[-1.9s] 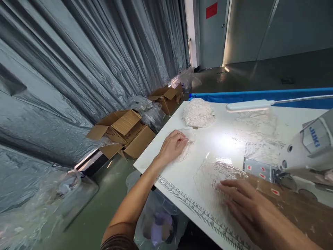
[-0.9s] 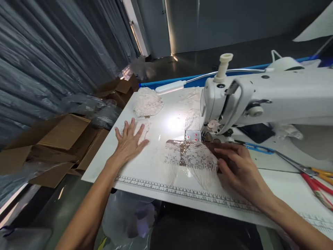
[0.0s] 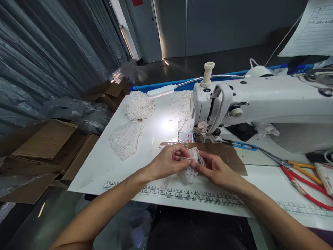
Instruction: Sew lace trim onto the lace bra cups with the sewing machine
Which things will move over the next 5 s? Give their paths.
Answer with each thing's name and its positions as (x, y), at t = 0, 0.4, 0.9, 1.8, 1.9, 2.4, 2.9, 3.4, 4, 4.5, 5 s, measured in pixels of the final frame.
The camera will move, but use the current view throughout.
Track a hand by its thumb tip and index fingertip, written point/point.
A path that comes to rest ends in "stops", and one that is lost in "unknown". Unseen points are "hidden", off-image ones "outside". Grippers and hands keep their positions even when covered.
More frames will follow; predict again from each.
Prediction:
white lace bra cup: (190, 165) (186, 157) (187, 152) (187, 152) (187, 153) (187, 152) (186, 152) (186, 152) (187, 151) stops
left hand: (196, 162)/(189, 159) (179, 139)/(183, 136) (190, 154)/(190, 146) (190, 151)/(192, 152) (190, 151)/(192, 152) (190, 150)/(191, 153) (190, 151)/(191, 153) (190, 151)/(192, 153) (188, 148)/(189, 147) (189, 152)/(192, 146) (191, 150)/(194, 144)
right hand: (192, 166)/(185, 159) (200, 146)/(200, 152) (199, 153)/(199, 149) (203, 149)/(197, 144) (202, 151)/(194, 145) (201, 152)/(193, 146) (206, 149)/(198, 143) (204, 156)/(193, 152) (203, 158)/(193, 154) stops

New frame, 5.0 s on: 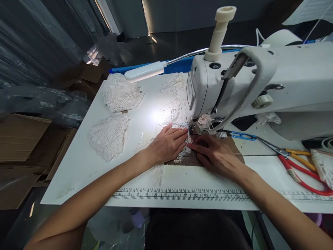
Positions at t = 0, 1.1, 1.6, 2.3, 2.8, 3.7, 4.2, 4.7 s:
white lace bra cup: (182, 144) (178, 140) (180, 134) (180, 131) (178, 131) (172, 126) stops
blue thread snips: (241, 136) (241, 136) (241, 136) (241, 136) (237, 134) (196, 134) (193, 133) (191, 132)
left hand: (186, 145)/(190, 138) (187, 143)/(191, 137) (187, 142)/(190, 135) (184, 132)/(182, 126) (176, 143)/(183, 150) (187, 135)/(187, 122) stops
right hand: (199, 153)/(189, 147) (197, 151)/(188, 146) (198, 150)/(189, 144) (210, 140)/(205, 133) (235, 139)/(232, 137) (195, 137)/(200, 134) (193, 136)/(196, 133) (190, 134)/(194, 132)

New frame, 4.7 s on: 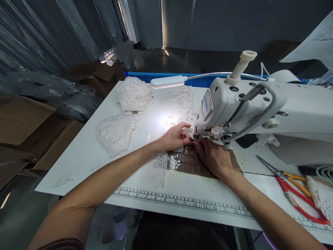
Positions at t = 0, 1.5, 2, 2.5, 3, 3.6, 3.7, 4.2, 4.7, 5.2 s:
white lace bra cup: (182, 131) (176, 151) stops
white lace bra cup: (157, 171) (157, 171) (157, 171) (151, 168) (161, 166) (168, 163) (167, 165) (162, 167) (173, 172) (174, 170)
blue thread snips: (197, 141) hidden (220, 169) (176, 149) (186, 154) (189, 161) (187, 166) (179, 178) (197, 171) (189, 163)
left hand: (192, 142)/(193, 129) (168, 221)/(165, 218) (133, 160)/(137, 156) (142, 151)/(141, 153) (163, 141)/(167, 137) (148, 156)/(152, 156) (145, 160)/(151, 161) (156, 156)/(161, 153) (181, 166)/(177, 165) (182, 167)/(174, 172)
right hand: (196, 142)/(199, 142) (228, 156)/(226, 156) (210, 168)/(209, 160) (174, 152)/(169, 140) (171, 158)/(176, 145) (184, 164)/(182, 162) (180, 169)/(177, 165) (169, 176)/(166, 165) (186, 170)/(182, 169) (192, 163)/(188, 175)

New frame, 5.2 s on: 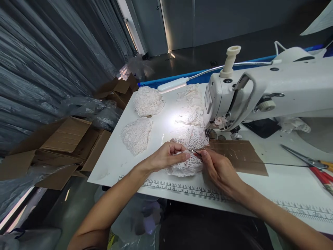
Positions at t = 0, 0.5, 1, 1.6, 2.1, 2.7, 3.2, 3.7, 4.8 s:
white lace bra cup: (186, 160) (187, 164) (188, 164) (169, 161) (170, 164) stops
blue thread snips: (199, 154) (193, 154) (200, 153) (261, 149) stops
left hand: (193, 157)/(187, 163) (194, 158)/(188, 164) (187, 158)/(186, 163) (181, 149)/(177, 148) (203, 142)/(206, 140) (205, 139)/(205, 140) (203, 139)/(203, 142) (204, 144)/(205, 144) (204, 145)/(203, 145)
right hand: (202, 154)/(201, 166) (196, 158)/(195, 161) (207, 157)/(204, 163) (253, 175)/(241, 162) unknown

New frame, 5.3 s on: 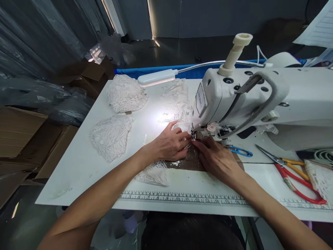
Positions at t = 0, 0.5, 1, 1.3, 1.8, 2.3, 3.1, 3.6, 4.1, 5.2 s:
white lace bra cup: (183, 131) (182, 128) (182, 128) (181, 128) (180, 133) (177, 134) (177, 134) (180, 126) (181, 121) (182, 121)
white lace bra cup: (155, 174) (155, 174) (155, 174) (155, 174) (155, 174) (150, 174) (187, 195) (176, 160) stops
left hand: (189, 149)/(191, 144) (189, 149)/(190, 140) (190, 149)/(191, 138) (189, 148)/(191, 135) (180, 134)/(187, 127) (143, 159)/(142, 160) (194, 194)/(196, 175) (185, 134)/(181, 130) (188, 131)/(188, 132) (185, 157)/(185, 153)
right hand: (203, 152)/(194, 143) (202, 151)/(194, 142) (214, 136)/(211, 143) (210, 144)/(212, 142) (213, 142)/(217, 146) unknown

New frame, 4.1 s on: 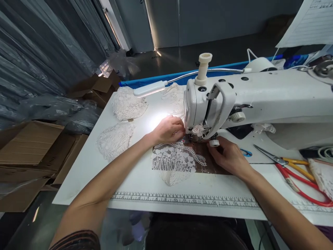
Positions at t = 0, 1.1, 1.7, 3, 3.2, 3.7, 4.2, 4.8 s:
white lace bra cup: (176, 162) (175, 163) (172, 154) (178, 150) stops
left hand: (184, 134)/(185, 135) (178, 158)/(179, 154) (187, 145)/(181, 136) (183, 157)/(184, 156) (184, 160)/(183, 159) stops
right hand: (210, 146)/(206, 145) (183, 164)/(183, 167) (184, 166)/(189, 169) (197, 166)/(185, 163) (198, 166)/(185, 161) (192, 154)/(186, 146) (194, 156)/(186, 148) (198, 163)/(185, 157)

